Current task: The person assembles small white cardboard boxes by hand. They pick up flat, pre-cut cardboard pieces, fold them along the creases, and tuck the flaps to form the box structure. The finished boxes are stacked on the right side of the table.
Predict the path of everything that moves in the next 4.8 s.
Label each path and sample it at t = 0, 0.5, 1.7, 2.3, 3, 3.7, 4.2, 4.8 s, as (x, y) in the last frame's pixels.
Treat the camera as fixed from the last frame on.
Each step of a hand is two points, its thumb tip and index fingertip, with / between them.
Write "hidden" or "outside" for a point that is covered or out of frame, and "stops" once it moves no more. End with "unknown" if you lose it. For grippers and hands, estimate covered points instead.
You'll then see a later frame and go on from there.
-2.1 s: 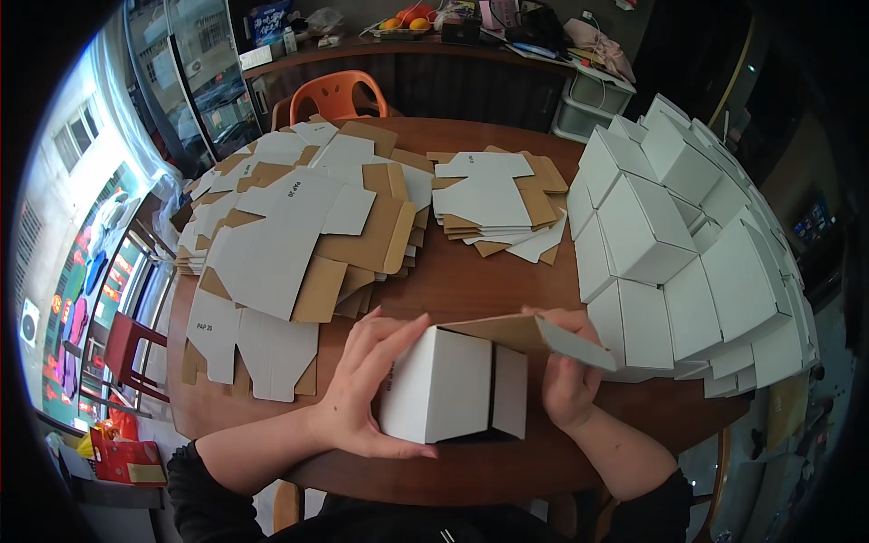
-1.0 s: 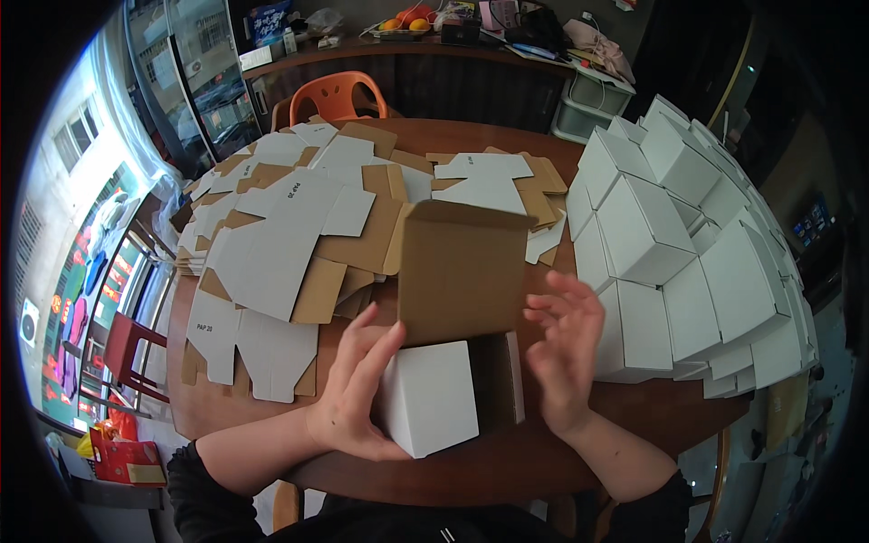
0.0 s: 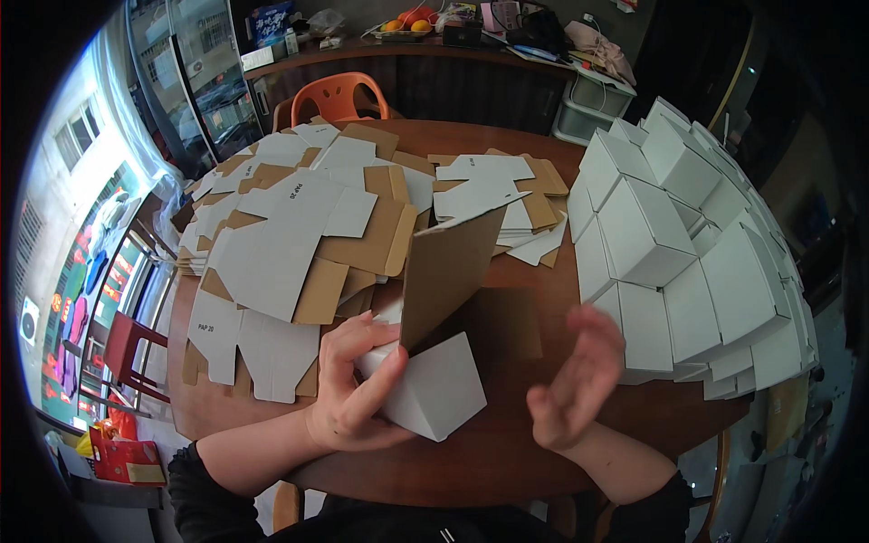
white cardboard box: (434, 360) (439, 363) (492, 407) (505, 464) (501, 451) (498, 458) (508, 442) (505, 449)
left hand: (433, 412)/(410, 347) (432, 413)/(418, 363) (432, 480)/(401, 327) (429, 510)/(473, 372) (441, 508)/(465, 368) (438, 513)/(470, 373) (447, 498)/(465, 354) (449, 497)/(462, 360)
right hand: (525, 390)/(574, 326) (480, 461)/(508, 402) (485, 440)/(472, 399) stops

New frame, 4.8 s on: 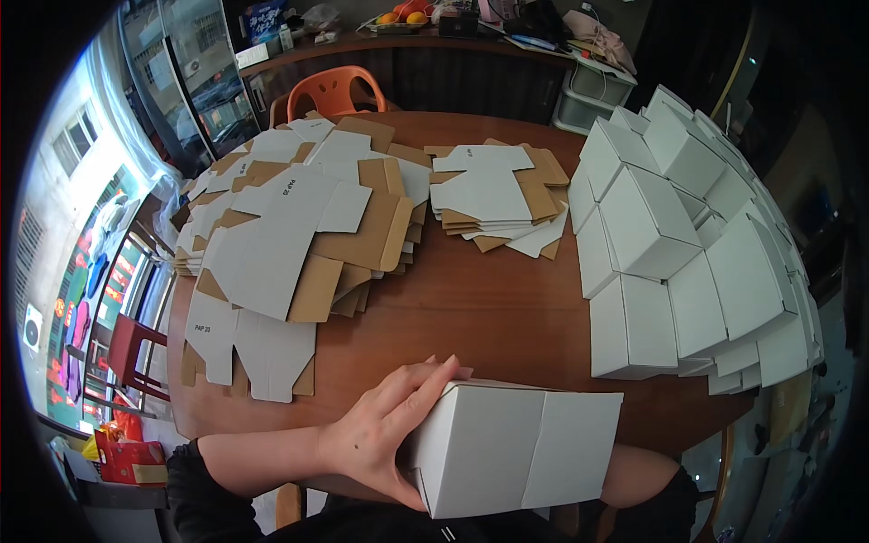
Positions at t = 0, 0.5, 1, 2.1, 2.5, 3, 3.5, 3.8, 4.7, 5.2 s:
white cardboard box: (502, 448) (502, 453) (491, 394) (454, 351) (451, 352) (450, 352) (449, 351) (449, 354) (451, 366) (448, 371)
left hand: (447, 496)/(456, 358) (442, 499)/(457, 366) (418, 473)/(409, 309) (381, 336)/(399, 296) (372, 337)/(396, 288) (378, 344)/(409, 296) (396, 354)/(399, 295) (402, 359)/(405, 296) (405, 373)/(408, 331) (373, 352)/(413, 341)
right hand: (485, 437)/(473, 398) (484, 436)/(472, 398) (491, 436)/(474, 399) (525, 402)/(514, 340) (524, 362)/(518, 310) (485, 372)/(484, 304) (481, 369)/(507, 287) (483, 369)/(528, 280) (481, 382)/(492, 326) (519, 356)/(491, 334)

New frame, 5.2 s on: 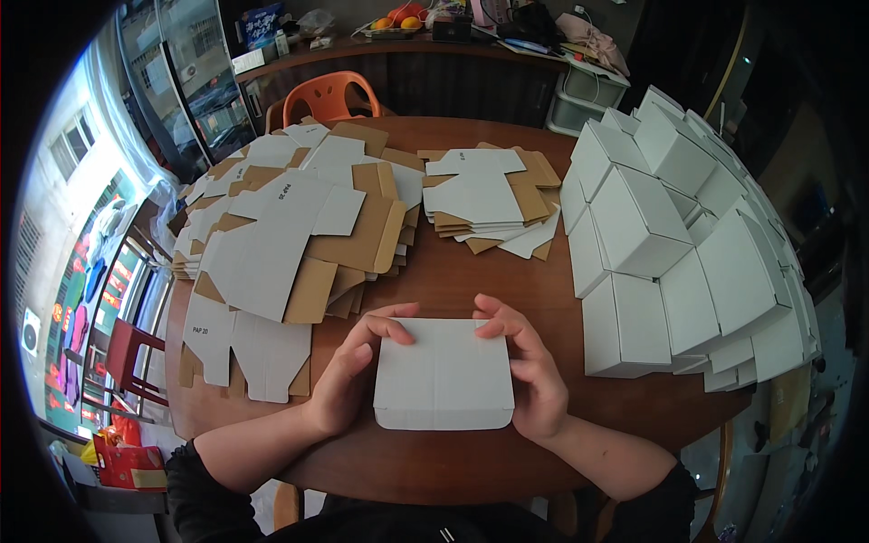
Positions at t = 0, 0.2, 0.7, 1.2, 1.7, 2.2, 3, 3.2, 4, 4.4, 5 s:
white cardboard box: (443, 369) (443, 371) (443, 373) (442, 374) (442, 374) (426, 376) (432, 371) stops
left hand: (368, 350)/(408, 340) (389, 371)/(406, 343) (408, 387)/(420, 354) (406, 387)/(425, 361) (405, 385)/(424, 360) (389, 433)/(411, 346) (421, 434)/(414, 343) (419, 435)/(416, 346) (397, 412)/(414, 345) stops
right hand: (513, 354)/(485, 333) (517, 352)/(484, 339) (481, 374)/(469, 361) (478, 374)/(462, 372) (466, 385)/(459, 371) (439, 450)/(438, 371) (450, 427)/(447, 369) (449, 429)/(440, 377) (453, 432)/(438, 383) (461, 416)/(437, 382) (468, 405)/(443, 369)

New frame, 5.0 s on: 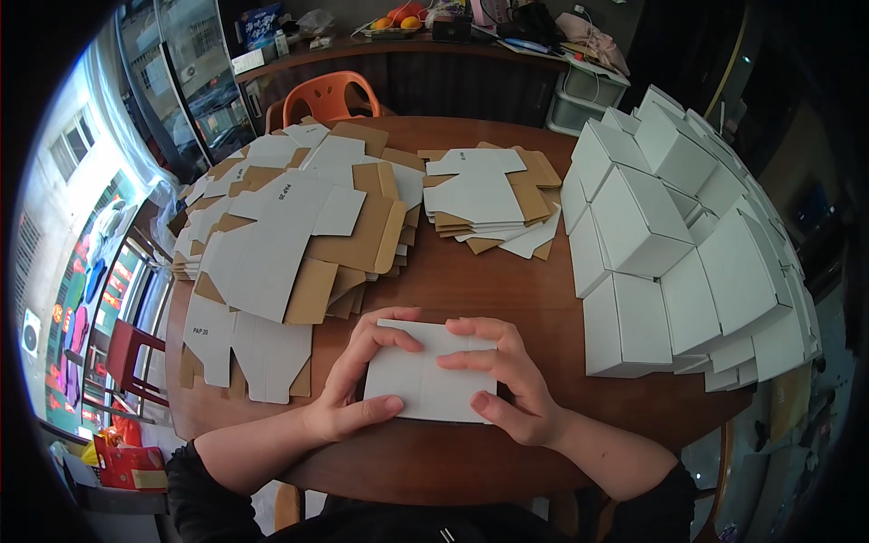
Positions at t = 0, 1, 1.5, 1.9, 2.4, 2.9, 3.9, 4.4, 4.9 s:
white cardboard box: (432, 371) (432, 372) (433, 373) (544, 288) (549, 273) (557, 263) stops
flat white and brown box blank: (292, 238) (292, 238) (292, 238) (292, 238) (292, 238) (292, 238) (295, 236) (366, 283) (396, 298)
left hand: (395, 410)/(413, 348) (404, 410)/(415, 352) (401, 404)/(413, 328) (408, 390)/(411, 313) (419, 395)/(416, 318) (418, 389)/(412, 315) (319, 313)/(319, 256) (408, 375)/(410, 329) (395, 352)/(373, 290)
right hand: (469, 405)/(444, 369) (468, 401)/(438, 389) (448, 423)/(439, 378) (522, 333)/(533, 309) (510, 328)/(498, 314) (489, 341)/(504, 292) (447, 391)/(435, 360) (439, 404)/(433, 347) (437, 403)/(430, 341)

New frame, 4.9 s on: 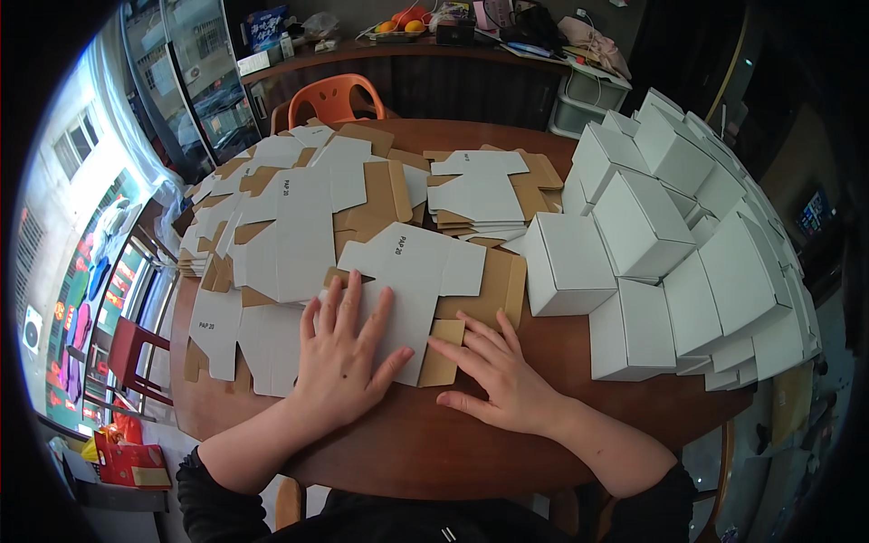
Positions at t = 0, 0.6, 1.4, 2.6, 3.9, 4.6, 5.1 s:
flat white and brown box blank: (405, 296) (408, 311) (438, 305) (444, 310) (404, 351) (429, 344) (429, 336)
flat white and brown box blank: (304, 228) (268, 275) (291, 319) stops
left hand: (402, 350)/(381, 289) (378, 325)/(337, 246) (369, 316)/(381, 287) (395, 358)/(401, 324) (358, 364)/(416, 334) (361, 334)/(392, 332) (358, 343)/(391, 327)
right hand: (442, 401)/(436, 340) (500, 344)/(478, 323) (541, 306)/(529, 285) (540, 290)/(493, 294) (464, 379)/(490, 282) (507, 317)/(490, 298) (516, 319)/(500, 291)

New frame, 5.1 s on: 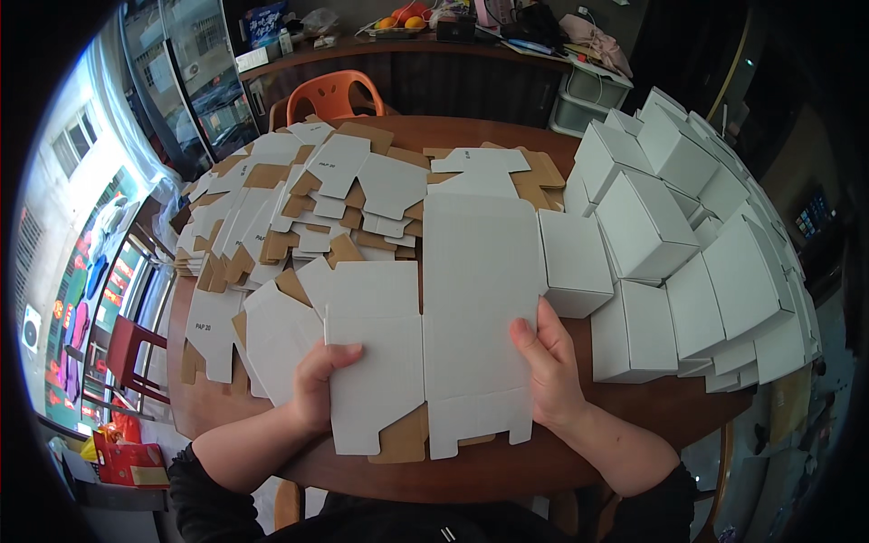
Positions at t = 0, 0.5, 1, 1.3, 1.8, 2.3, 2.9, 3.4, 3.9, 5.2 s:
flat white and brown box blank: (428, 339) (440, 319) (422, 299) (428, 296) (368, 373) (381, 319) (404, 326) (418, 347) (422, 350) (424, 379)
left hand: (355, 345)/(388, 328) (364, 320)/(386, 308) (343, 307)/(364, 295) (353, 313)/(357, 279) (417, 429)/(431, 337) (362, 377)/(396, 344) (335, 301)/(358, 299) (359, 316)/(379, 312) (360, 313)/(373, 294) (360, 324)/(365, 276)
right hand: (516, 320)/(499, 292) (529, 309)/(513, 287) (506, 325)/(490, 298) (516, 322)/(504, 298) (464, 470)/(422, 368) (456, 389)/(469, 308) (488, 344)/(513, 282) (461, 369)/(470, 321) (462, 369)/(477, 334) (513, 398)/(470, 366)

